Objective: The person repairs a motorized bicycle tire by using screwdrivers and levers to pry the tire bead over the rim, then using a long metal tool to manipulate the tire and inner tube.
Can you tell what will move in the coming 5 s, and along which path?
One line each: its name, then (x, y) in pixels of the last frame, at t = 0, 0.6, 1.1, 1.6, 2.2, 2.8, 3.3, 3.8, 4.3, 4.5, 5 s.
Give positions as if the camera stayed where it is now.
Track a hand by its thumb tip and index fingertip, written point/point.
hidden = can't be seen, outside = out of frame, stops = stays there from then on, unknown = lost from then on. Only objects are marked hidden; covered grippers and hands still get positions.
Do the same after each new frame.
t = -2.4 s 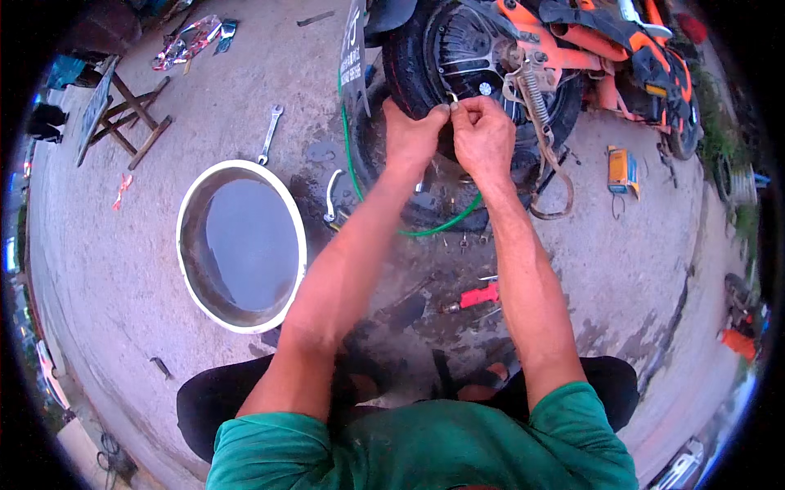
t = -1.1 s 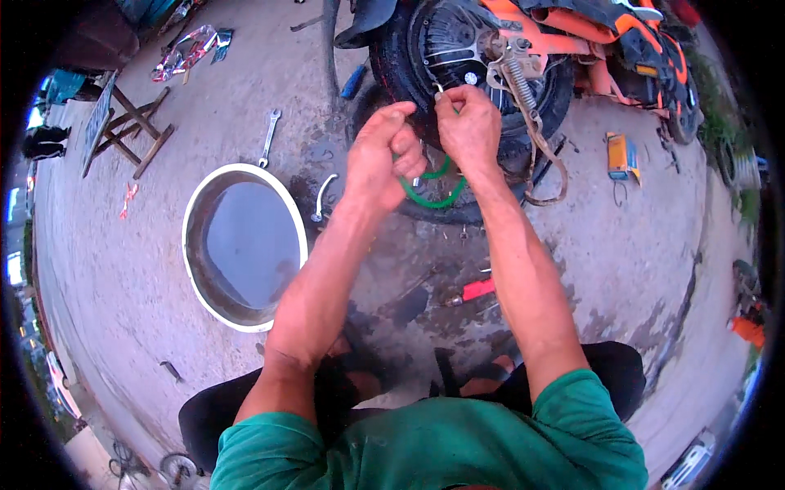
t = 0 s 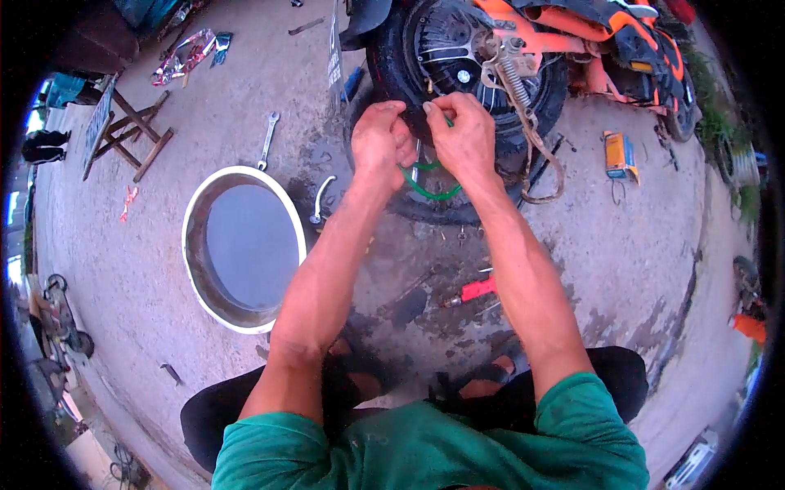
green air hose: (432, 195) (421, 232) (406, 239) (430, 191) (451, 189) (456, 179) (461, 176) (467, 174) (467, 175) (464, 175) (490, 147)
scooter rear wheel with black tire: (464, 55) (464, 55) (464, 55) (464, 55) (465, 90) (459, 98) (464, 97) (468, 91) (466, 80) stops
left hand: (393, 107)/(400, 106) (386, 144)/(397, 143) (365, 153)/(376, 150) (407, 105)/(388, 106) (426, 107)/(409, 88) (427, 109)/(419, 92) (430, 102)/(411, 93) (433, 106)/(406, 112) (416, 123)/(386, 108) (435, 113)/(421, 103) (455, 122)/(443, 110)
right hand: (430, 106)/(438, 109) (406, 171)/(417, 161) (376, 217)/(382, 186) (422, 199)/(416, 193) (438, 165)/(439, 165) (471, 127)/(462, 147) (468, 128)/(464, 147) (468, 132)/(464, 146) (470, 133)/(459, 142) (466, 131)/(449, 135) (465, 139)/(450, 143)

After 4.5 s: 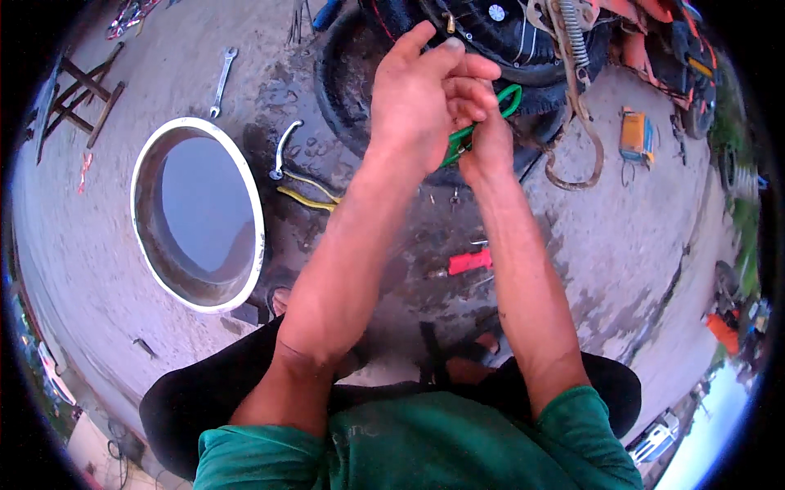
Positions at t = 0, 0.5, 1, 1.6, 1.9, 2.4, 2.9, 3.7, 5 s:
green air hose: (472, 130) (509, 100) (455, 135) (452, 133) (453, 132) (452, 133) (444, 135) (422, 112) (464, 130)
left hand: (450, 46)/(426, 32) (479, 63)/(457, 46) (455, 76)/(441, 57) (421, 13)/outside (412, 14)/(417, 4) (393, 60)/(407, 19) (400, 74)/(415, 28) (346, 9)/(356, 12) (425, 123)/(425, 123)
right hand: (482, 77)/(457, 78) (478, 86)/(456, 87) (467, 83)/(455, 98) (467, 80)/(446, 113) (460, 82)/(447, 115) (458, 82)/(440, 107) (450, 85)/(433, 105) (426, 73)/(408, 104) (484, 79)/(471, 96)

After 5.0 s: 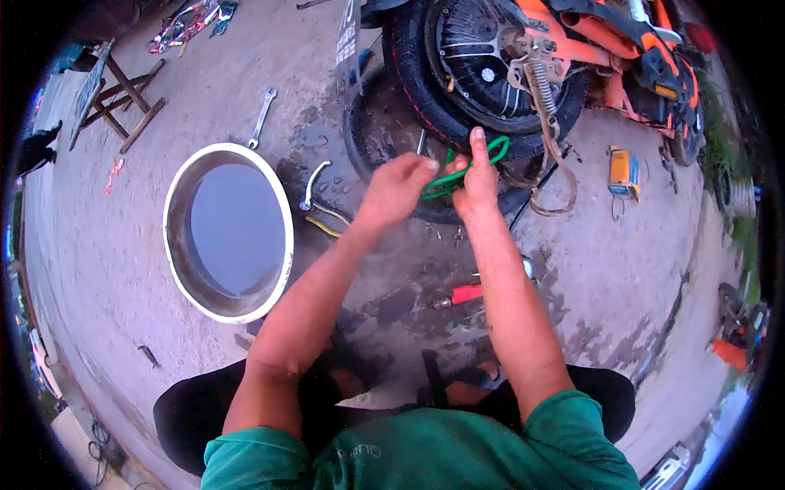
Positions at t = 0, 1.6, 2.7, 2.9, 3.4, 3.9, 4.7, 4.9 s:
green air hose: (461, 174) (468, 178) (473, 176) (473, 177) (484, 173) (482, 175) (482, 170) (478, 171)
blue-handled screwdriver: (362, 64) (345, 122) (406, 138) (413, 146) (423, 155) (423, 140) (425, 152) (423, 144)
left hand: (429, 167)/(429, 168) (354, 129)/(355, 119) (417, 149)/(415, 120) (429, 167)/(428, 137) (433, 171)/(430, 142) (434, 153)/(426, 126) (432, 164)/(426, 132) (432, 159)/(425, 130)
right hand: (477, 130)/(468, 145) (490, 134)/(476, 146) (497, 127)/(473, 135) (495, 129)/(479, 141) (496, 132)/(480, 145) (495, 134)/(479, 143) (491, 132)/(473, 141) (488, 131)/(470, 140)

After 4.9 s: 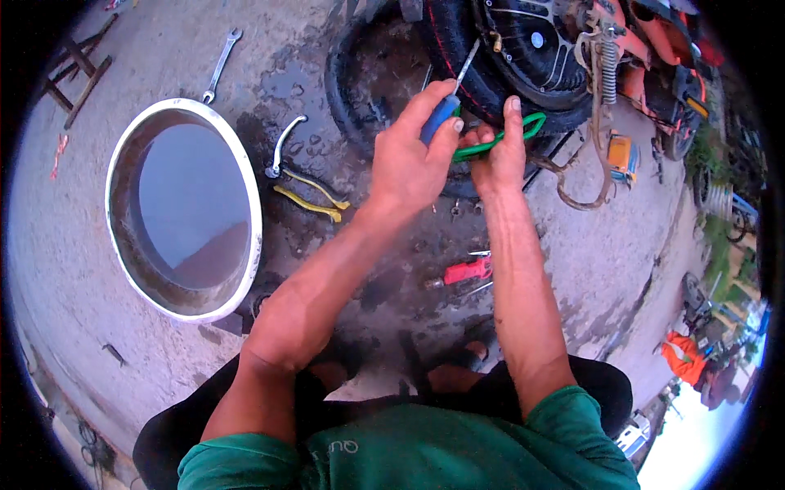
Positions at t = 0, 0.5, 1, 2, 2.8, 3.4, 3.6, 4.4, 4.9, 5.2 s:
green air hose: (494, 142) (494, 136) (491, 135) (486, 128) (482, 148) (483, 147) (474, 139) (471, 136) (478, 136) (468, 133)
blue-handled screwdriver: (448, 105) (449, 110) (446, 49) (441, 88) (412, 129) (393, 157) stops
scooter rear wheel with black tire: (521, 47) (521, 47) (521, 47) (521, 47) (518, 44) (511, 57) (508, 58) (534, 30) stops
left hand: (453, 125)/(447, 87) (453, 127)/(449, 93) (458, 76)/(445, 44) (447, 106)/(439, 69) (468, 39)/(445, 25) (460, 50)/(448, 25) (456, 50)/(444, 26) (424, 104)/(462, 53) (453, 133)/(477, 82) (447, 156)/(444, 123)
right hand: (513, 99)/(488, 105) (509, 96)/(485, 111) (509, 94)/(481, 104) (504, 90)/(475, 112) (510, 101)/(494, 111) (522, 110)/(490, 107) (510, 101)/(474, 99) (494, 97)/(475, 88) (493, 100)/(478, 89) (489, 96)/(465, 93)

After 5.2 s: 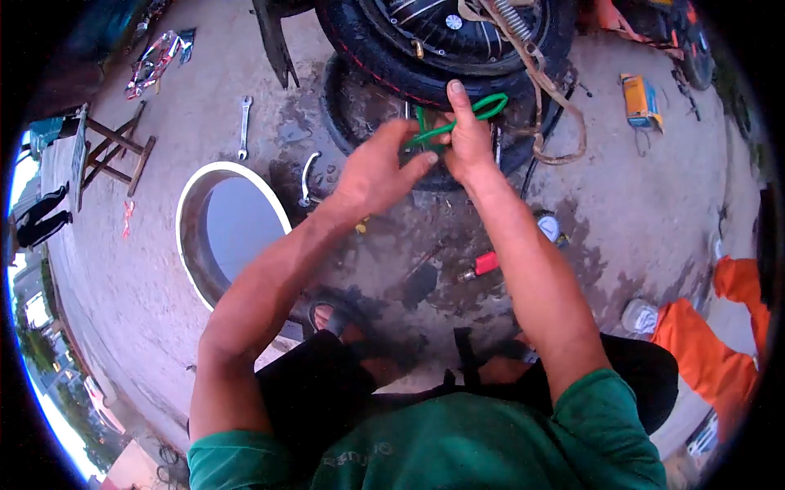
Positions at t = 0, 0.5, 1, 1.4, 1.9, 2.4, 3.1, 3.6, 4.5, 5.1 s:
green air hose: (451, 126) (435, 157) (417, 190) (374, 163) (365, 150) (376, 151) (390, 132) (403, 221) (316, 146) (356, 101)
thin black rubber strip: (424, 260) (424, 260) (424, 260) (424, 260) (424, 260) (424, 260) (424, 260) (424, 260) (424, 260) (358, 212)
left hand: (425, 154)/(415, 126) (400, 177)/(391, 194) (356, 183)/(361, 129) (336, 188)/(306, 165) (327, 173)/(298, 160) (315, 139)/(315, 129) (288, 130)/(291, 119) (263, 120)/(262, 105) (273, 162)/(288, 160) (413, 258)/(409, 245)
right hand: (452, 87)/(439, 91) (440, 110)/(417, 129) (460, 106)/(445, 125) (422, 91)/(402, 108) (431, 90)/(408, 102) (439, 99)/(408, 106) (423, 188)/(435, 112) (265, 154)/(227, 99) (243, 118)/(257, 109) (248, 142)/(246, 120)

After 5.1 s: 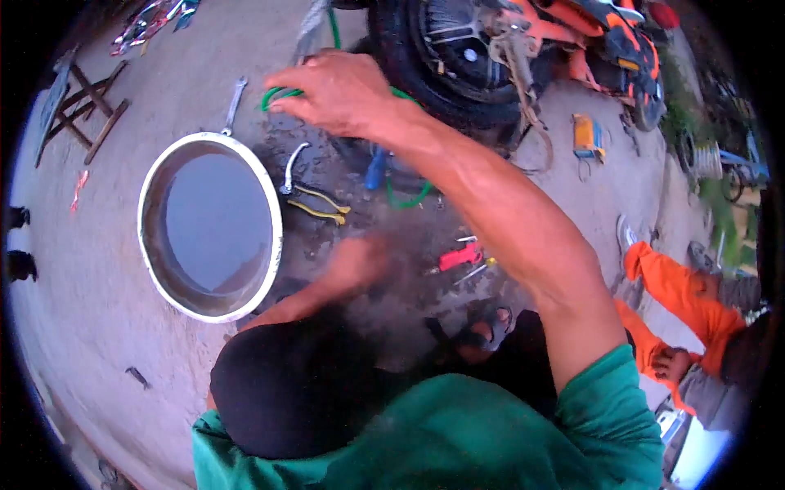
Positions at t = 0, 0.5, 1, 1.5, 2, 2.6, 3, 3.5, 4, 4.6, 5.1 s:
green air hose: (395, 98) (330, 89) (329, 87) (346, 92) (360, 79) (328, 75) stops
thin black rubber strip: (345, 202) (294, 138) (309, 114) (331, 113) (298, 121) (266, 130) (266, 130) (266, 130) (266, 130) (266, 130) hidden
left hand: (385, 253)/(381, 241) (294, 137)/(303, 132) (314, 124)/(313, 124) (331, 127)/(322, 122) (303, 121)/(286, 97) (420, 43)/(395, 34) (409, 39)/(396, 36) (395, 20)/(393, 21) (382, 19)/(381, 22) (388, 29)/(382, 32) outside/(367, 10)
right hand: (278, 108)/(276, 87) (302, 99)/(308, 91) (307, 94)/(321, 88) (316, 91)/(333, 97) (418, 146)/(415, 137) (489, 88)/(462, 82) (488, 91)/(462, 86) (508, 106)/(480, 89) (506, 108)/(478, 87) (547, 134)/(530, 134) (531, 57)/(509, 59)

